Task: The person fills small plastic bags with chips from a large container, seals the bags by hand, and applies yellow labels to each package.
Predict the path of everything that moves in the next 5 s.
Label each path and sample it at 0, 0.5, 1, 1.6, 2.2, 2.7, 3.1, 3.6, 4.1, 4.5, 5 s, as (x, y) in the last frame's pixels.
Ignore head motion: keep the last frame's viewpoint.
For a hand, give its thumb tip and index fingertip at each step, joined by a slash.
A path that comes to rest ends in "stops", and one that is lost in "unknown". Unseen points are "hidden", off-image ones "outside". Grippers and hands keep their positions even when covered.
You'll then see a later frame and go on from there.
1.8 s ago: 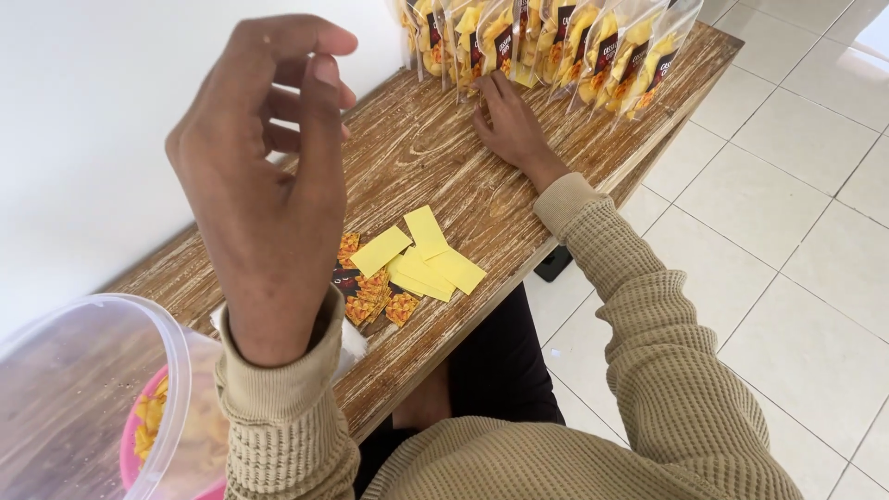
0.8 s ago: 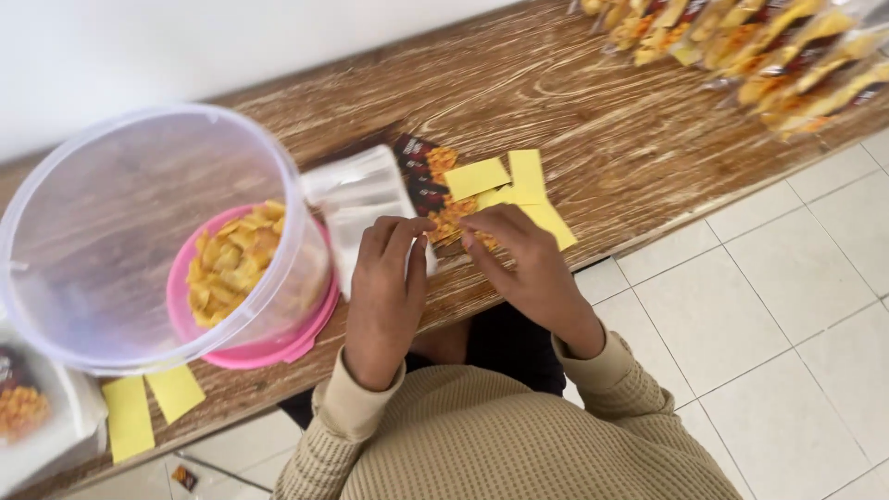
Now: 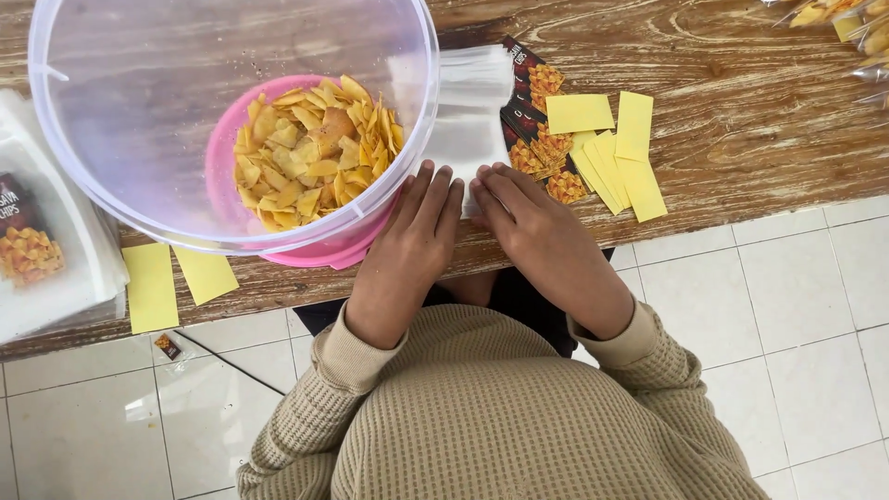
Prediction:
left hand: (443, 216)/(457, 186) (449, 218)/(459, 184) (446, 207)/(461, 183) (456, 195)/(454, 173) (450, 205)/(442, 180) (438, 201)/(437, 185) (424, 202)/(416, 178) (425, 209)/(430, 181) (417, 198)/(431, 170) (421, 200)/(434, 188) (410, 206)/(434, 192)
right hand: (475, 215)/(474, 188) (484, 211)/(475, 192) (479, 204)/(473, 187) (493, 190)/(482, 190) (483, 205)/(482, 196) (498, 198)/(487, 170) (491, 194)/(487, 164) (490, 192)/(475, 166) (511, 167)/(488, 159) (502, 187)/(495, 160) (497, 179)/(478, 167)

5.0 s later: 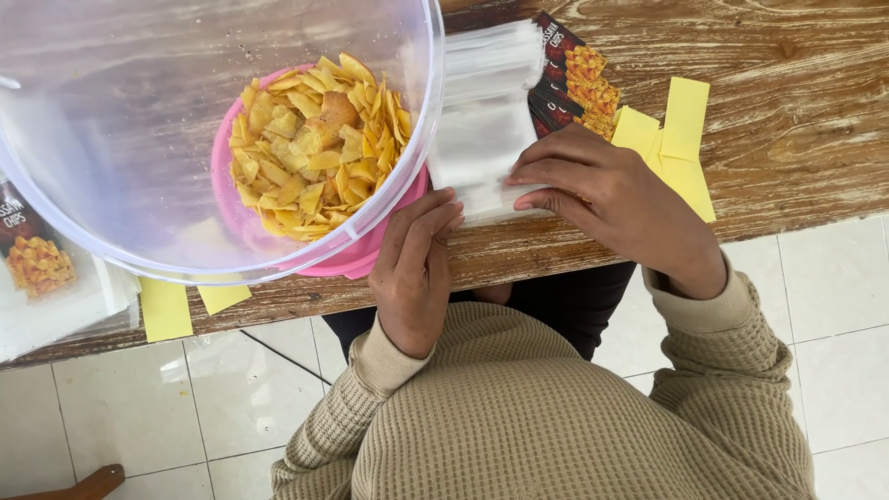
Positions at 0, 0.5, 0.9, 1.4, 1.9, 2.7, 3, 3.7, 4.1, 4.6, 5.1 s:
left hand: (429, 222)/(456, 209) (431, 221)/(456, 210) (428, 220)/(455, 210) (431, 226)/(456, 216) (426, 222)/(444, 203) (425, 219)/(451, 214) (436, 210)/(460, 205) (467, 201)/(469, 221) (473, 192)/(487, 213) (473, 185)/(489, 209) (480, 191)/(495, 202)
right hand: (526, 197)/(505, 182) (530, 208)/(511, 186) (523, 202)/(506, 187) (506, 192)/(493, 184) (484, 195)/(488, 182) (462, 199)/(491, 183) (458, 200)/(491, 186) (473, 192)/(499, 181) (497, 182)/(499, 176) (514, 191)/(504, 168) (559, 173)/(552, 168)

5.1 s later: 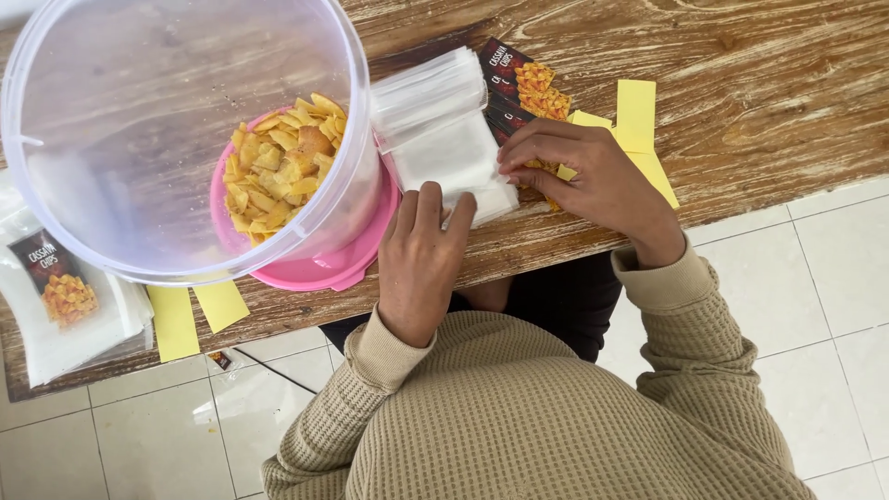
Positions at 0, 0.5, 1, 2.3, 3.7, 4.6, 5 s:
small clear plastic bag: (447, 158) (442, 158) (443, 157) (442, 170) (442, 149) (442, 131) (445, 153)
left hand: (440, 201)/(455, 210) (452, 209)/(477, 198) (444, 201)/(460, 185) (427, 221)/(437, 207) (423, 219)/(430, 182) (439, 178)/(435, 172) (440, 206)/(425, 194)
right hand: (506, 177)/(498, 173) (505, 176)/(500, 181) (507, 173)/(491, 190) (503, 172)/(493, 194) (509, 177)/(489, 192) (486, 183)/(476, 161) (499, 186)/(486, 188)

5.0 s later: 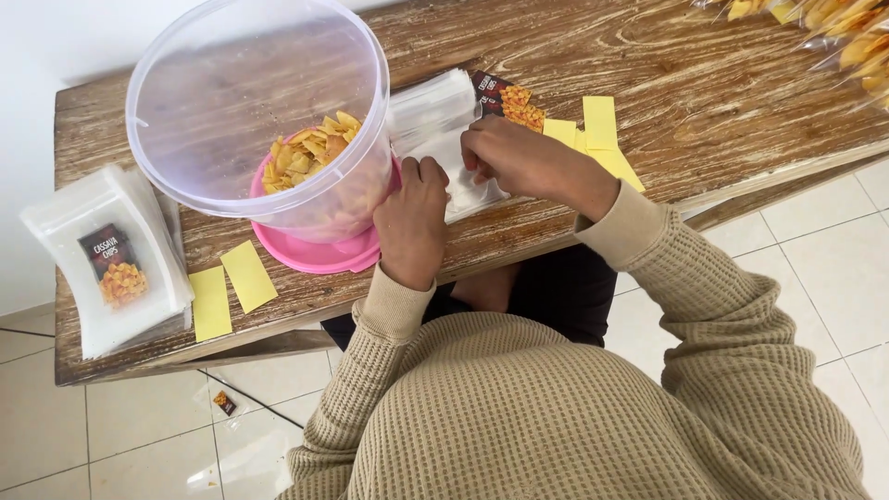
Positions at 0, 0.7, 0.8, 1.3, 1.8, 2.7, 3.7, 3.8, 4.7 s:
small clear plastic bag: (444, 150) (440, 147) (442, 149) (450, 172) (448, 163) (455, 161) (492, 185) stops
left hand: (442, 199)/(430, 185) (445, 200)/(436, 186) (446, 199)/(435, 190) (457, 208)/(459, 208) (448, 204)/(452, 211) (446, 207)/(450, 215) (477, 227)/(473, 223) (476, 231)/(472, 218) (467, 232)/(460, 221)
right hand: (490, 173)/(479, 175) (480, 181)/(480, 179) (483, 178)/(483, 180) (500, 184)/(494, 193) (495, 184)/(490, 190) (496, 192)/(496, 192) (494, 203)/(489, 198) (489, 215)/(486, 209) (466, 227)/(462, 198)

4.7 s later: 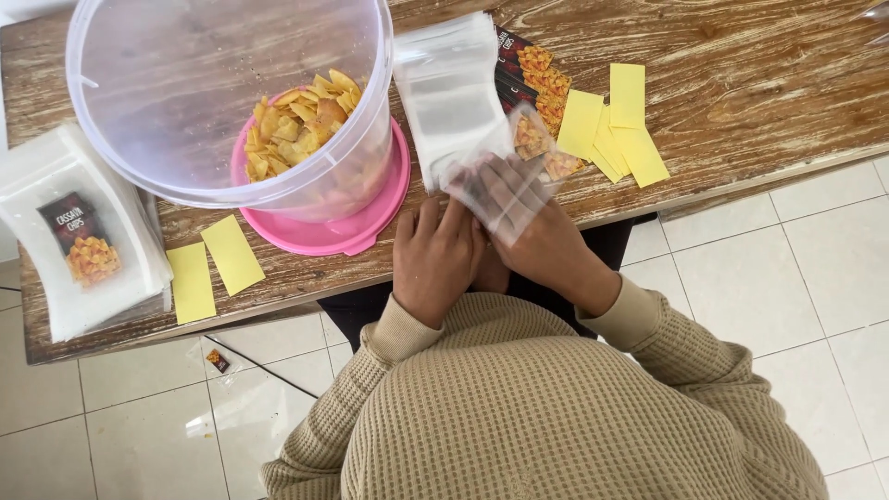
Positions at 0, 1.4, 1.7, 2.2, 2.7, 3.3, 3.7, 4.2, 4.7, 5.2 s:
small clear plastic bag: (508, 174) (513, 184) (507, 182) (508, 178) (468, 188) (475, 190) (468, 199) (524, 236) (601, 106) (532, 144)
left hand: (473, 221)/(466, 206) (467, 220)/(464, 212) (467, 215)/(459, 209) (465, 221)/(454, 215) (430, 177)/(432, 169) (382, 198)/(413, 165) (375, 206)/(405, 176) (491, 204)/(504, 185) (543, 235)/(555, 220) (544, 225)/(539, 188)
right hand: (473, 216)/(469, 182) (466, 217)/(465, 188) (476, 211)/(468, 180) (487, 180)/(518, 146) (509, 148)/(495, 145) (552, 249)/(542, 204) (548, 264)/(545, 212) (580, 222)/(589, 199) (638, 182)/(663, 164) (556, 229)/(551, 212)

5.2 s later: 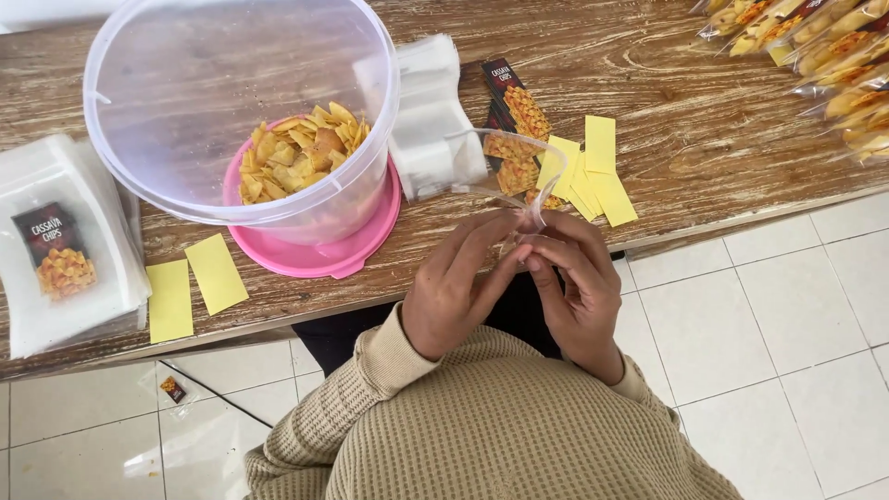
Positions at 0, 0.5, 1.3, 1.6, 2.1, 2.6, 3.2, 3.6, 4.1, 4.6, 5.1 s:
small clear plastic bag: (514, 178) (509, 194) (487, 196) (609, 161) (614, 171) stops
cassava chips sticker label: (511, 92) (511, 92) (511, 92) (511, 92) (511, 92) (508, 100) (541, 108) (592, 201) (478, 235) (473, 234) (480, 230)
left hand: (524, 251)/(520, 217) (498, 234)/(512, 215) (517, 240)/(529, 210) (507, 214)/(525, 195) (539, 134)/(536, 95) (511, 106)/(527, 94) (557, 120)/(571, 121) (545, 225)/(578, 201) (491, 232)/(491, 205) (473, 228)/(480, 225) (491, 217)/(490, 210)
right hand: (534, 255)/(530, 239) (515, 249)/(529, 217) (518, 241)/(535, 205) (666, 144)/(681, 129) (640, 111)/(661, 63) (779, 180)/(814, 151) (739, 204)/(686, 198) (598, 203)/(601, 186) (515, 221)/(505, 207) (498, 222)/(493, 201) (513, 218)/(507, 191)

